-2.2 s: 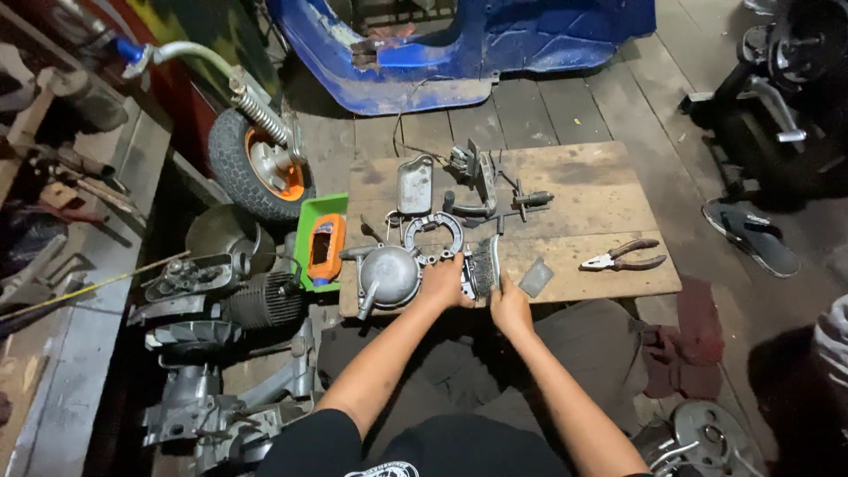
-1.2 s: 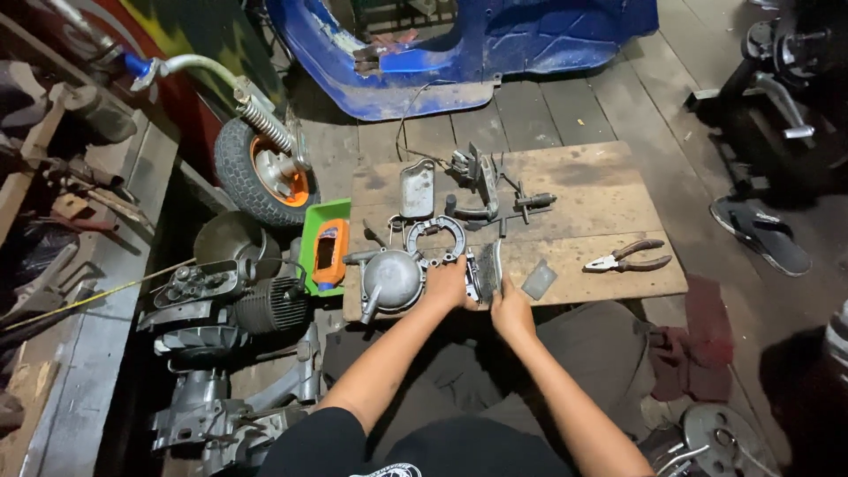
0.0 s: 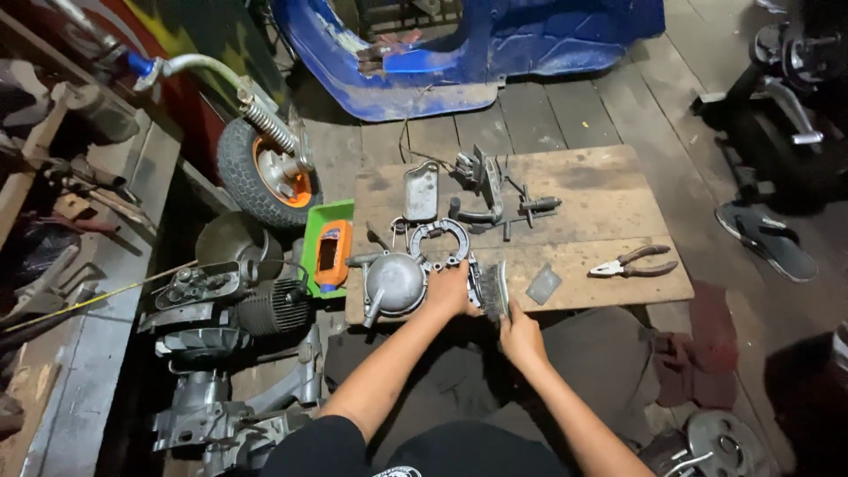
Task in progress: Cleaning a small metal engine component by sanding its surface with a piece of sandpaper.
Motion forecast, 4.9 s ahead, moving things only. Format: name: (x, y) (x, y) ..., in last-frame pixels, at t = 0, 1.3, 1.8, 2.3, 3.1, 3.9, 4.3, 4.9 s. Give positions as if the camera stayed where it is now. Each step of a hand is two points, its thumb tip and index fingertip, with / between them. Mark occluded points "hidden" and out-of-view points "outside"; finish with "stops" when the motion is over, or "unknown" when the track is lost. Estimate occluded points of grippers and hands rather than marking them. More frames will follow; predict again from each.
wire brush with red handle: (497, 293) (495, 277) (496, 282) (498, 293) (494, 273) (494, 280) (496, 289) (493, 273)
right hand: (503, 316)/(508, 300) (498, 297)/(505, 285) (501, 304)/(507, 288) (504, 317)/(510, 300) (499, 291)/(503, 276) (498, 297)/(501, 285) (500, 306)/(506, 296) (498, 289)/(503, 278)

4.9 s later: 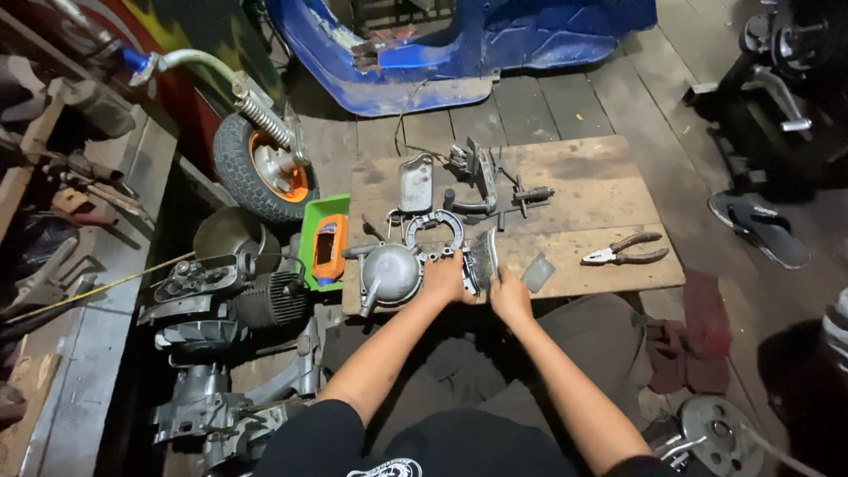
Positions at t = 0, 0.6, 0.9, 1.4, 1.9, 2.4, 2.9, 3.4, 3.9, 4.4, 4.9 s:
wire brush with red handle: (486, 261) (493, 284) (489, 267) (494, 280) (492, 279) (498, 266) (509, 253) (497, 240) (491, 225) stops
small round metal engine component with spring: (469, 273) (471, 273) (469, 275) (471, 274) (470, 274) (470, 276) (468, 281) (443, 250) (453, 252) (455, 268) (454, 278)
left hand: (473, 300)/(458, 265) (473, 303)/(460, 265) (471, 301)/(458, 263) (475, 303)/(460, 262) (473, 302)/(458, 263) (479, 307)/(460, 250) (482, 309)/(456, 264) (433, 261)/(451, 241) (427, 268)/(460, 255) (430, 274)/(453, 279) (406, 263)/(456, 263)
right hand: (491, 276)/(496, 266) (499, 305)/(504, 290) (494, 283)/(498, 271) (499, 301)/(504, 288) (497, 301)/(502, 286) (501, 286)/(507, 274) (509, 273)/(517, 261) (498, 257)/(510, 246) (447, 277)/(450, 216) (441, 296)/(442, 249) (446, 303)/(438, 244)

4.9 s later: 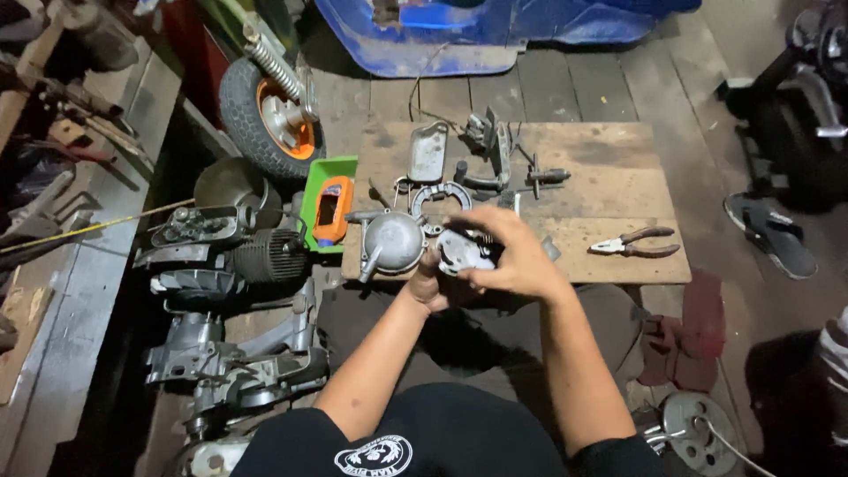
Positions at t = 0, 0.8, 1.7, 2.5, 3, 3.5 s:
small round metal engine component with spring: (466, 253) (452, 233) (481, 228) (473, 238) (461, 229) (468, 229)
left hand: (418, 232)/(470, 238) (415, 233)/(465, 229) (454, 221)/(463, 208) (493, 266)/(457, 198) (479, 244)/(450, 203) (486, 240)/(455, 216)
right hand: (456, 278)/(454, 215) (503, 200)/(502, 211) (516, 194)/(507, 207) (500, 208)/(502, 205) (516, 219)/(515, 224) (515, 225)/(520, 227)

